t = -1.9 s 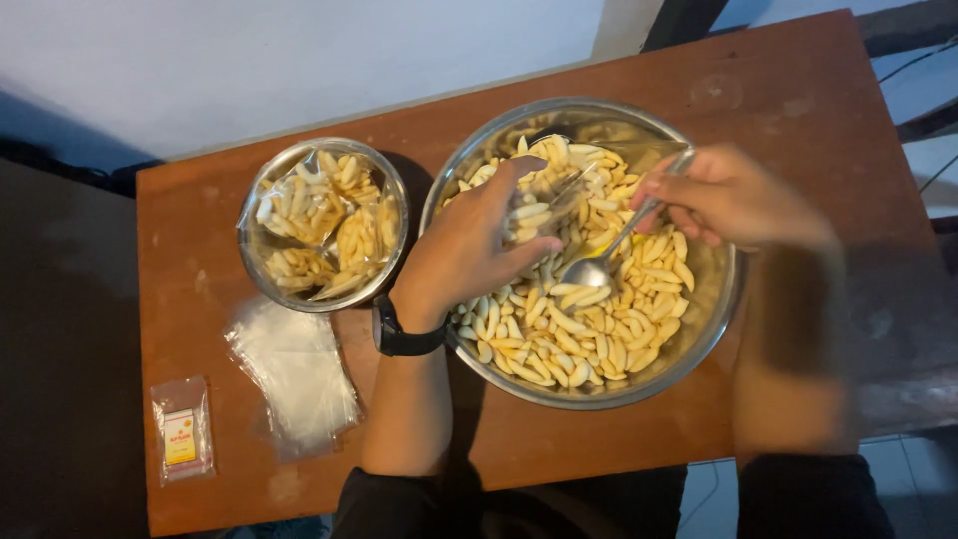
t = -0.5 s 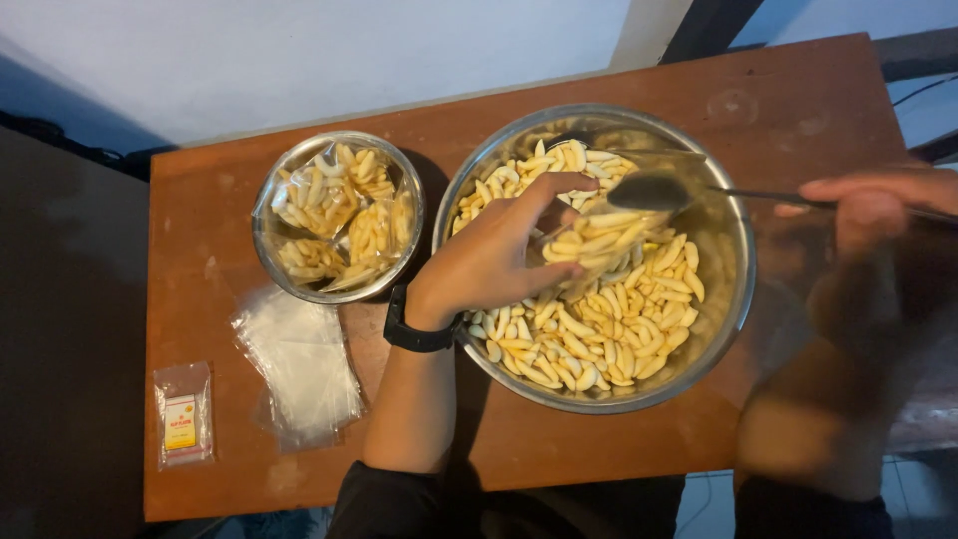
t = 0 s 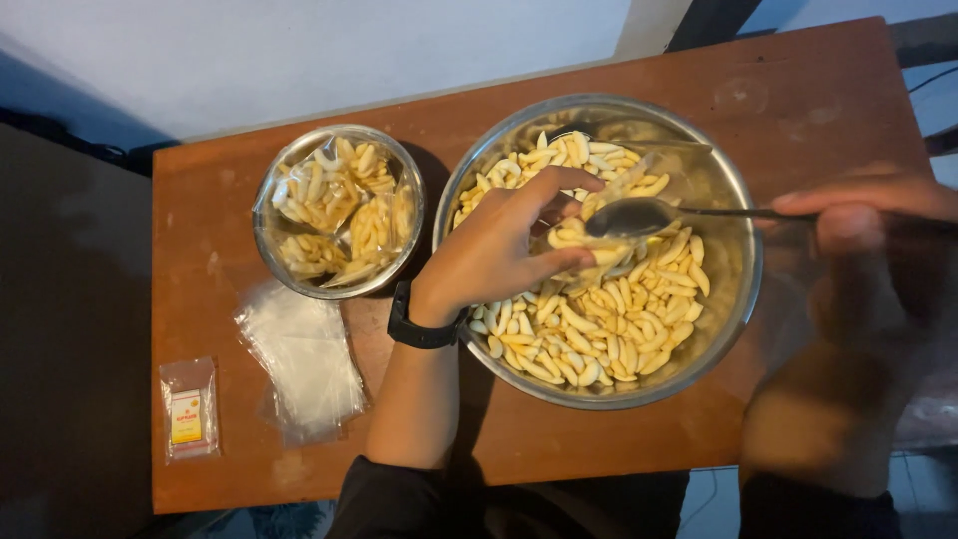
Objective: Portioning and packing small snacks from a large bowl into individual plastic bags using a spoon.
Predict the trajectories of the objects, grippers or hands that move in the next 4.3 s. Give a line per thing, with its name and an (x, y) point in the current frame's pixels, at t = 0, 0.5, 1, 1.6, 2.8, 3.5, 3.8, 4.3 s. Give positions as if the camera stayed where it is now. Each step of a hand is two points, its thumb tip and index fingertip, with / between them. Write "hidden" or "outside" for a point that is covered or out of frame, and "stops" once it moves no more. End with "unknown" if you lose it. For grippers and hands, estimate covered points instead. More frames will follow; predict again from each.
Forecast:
metal spoon: (711, 213) (760, 175) (615, 246) (617, 263) (767, 184) (709, 196) (707, 203) (723, 187)
clear plastic bag of snacks: (602, 234) (552, 178) (546, 169) (508, 162) (585, 228) (594, 240) (595, 236) (596, 232)
left hand: (591, 264)/(598, 188) (555, 194)/(548, 134) (562, 201)/(546, 128) (542, 201)/(493, 108) (581, 276)/(594, 189) (597, 273)/(603, 198) (598, 278)/(605, 191) (597, 265)/(597, 190)
right hand: (834, 210)/(826, 213) (889, 215)/(861, 156) (630, 214)/(619, 231) (635, 228)/(625, 250) (890, 109)/(844, 153) (822, 180)/(772, 193) (869, 195)/(802, 195) (911, 201)/(851, 201)

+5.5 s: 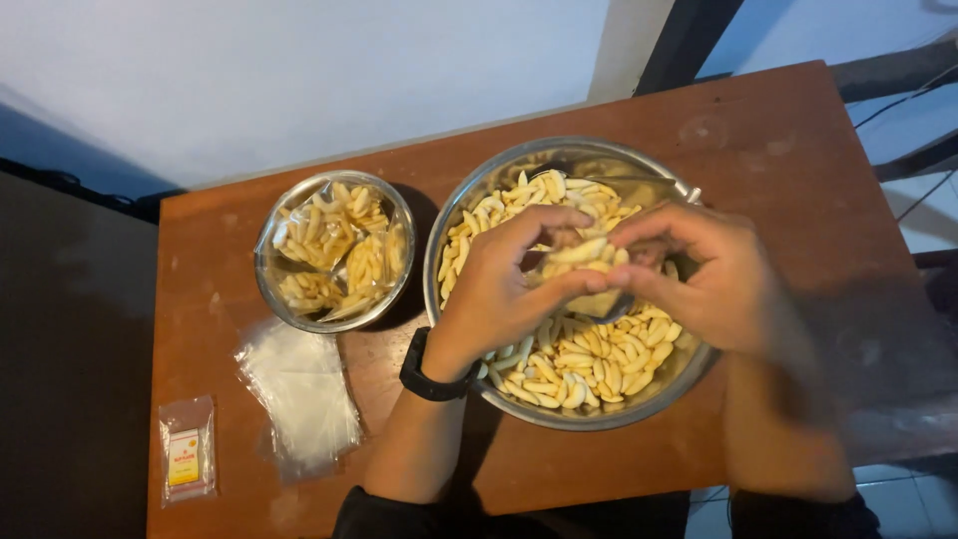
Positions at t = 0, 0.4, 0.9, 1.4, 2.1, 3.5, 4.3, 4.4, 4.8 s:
clear plastic bag of snacks: (585, 266) (594, 260) (588, 246) (595, 255) (652, 323) (588, 250) (584, 282) (584, 290) (584, 302)
left hand: (602, 286)/(588, 222) (575, 247)/(574, 229) (576, 247)/(564, 218) (575, 249)/(569, 237) (545, 230)/(540, 213) (557, 234)/(549, 234) (531, 248)/(544, 234) (532, 249)/(549, 242) (535, 257)/(556, 269)
right hand: (617, 275)/(616, 243) (614, 247)/(619, 224) (600, 242)/(608, 212) (581, 263)/(595, 230) (620, 284)/(623, 289) (624, 233)/(630, 219) (664, 276)/(648, 228) (673, 305)/(644, 241) (663, 289)/(645, 269)

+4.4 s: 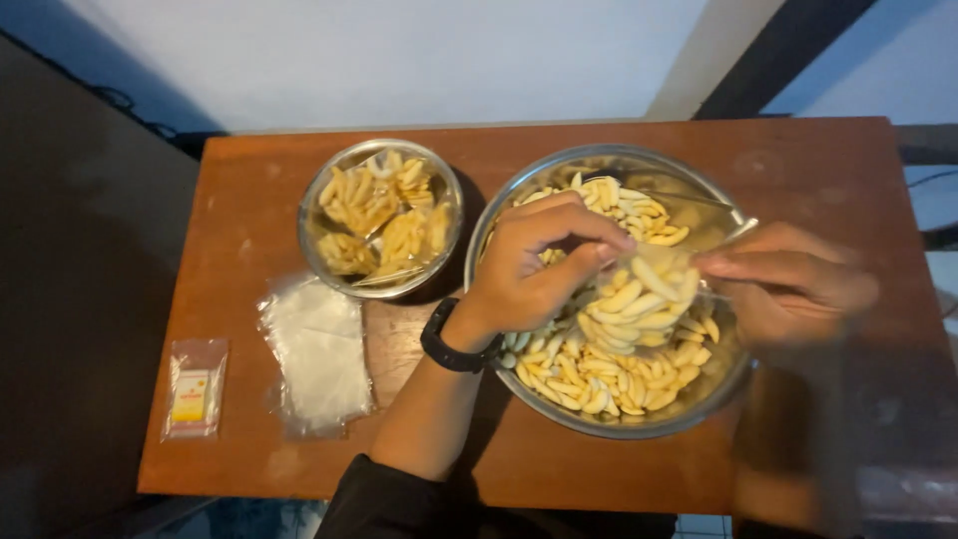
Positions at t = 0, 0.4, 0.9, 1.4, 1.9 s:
clear plastic bag of snacks: (641, 296) (646, 307) (653, 279) (646, 278) (462, 228)
left hand: (608, 246)/(625, 242) (611, 254)/(628, 269) (617, 262)/(630, 246) (627, 267)/(642, 259) (361, 375)/(377, 325)
right hand: (720, 328)/(704, 260) (724, 309)/(710, 286) (662, 307)/(707, 285) (658, 311)/(678, 228) (497, 240)/(485, 215)

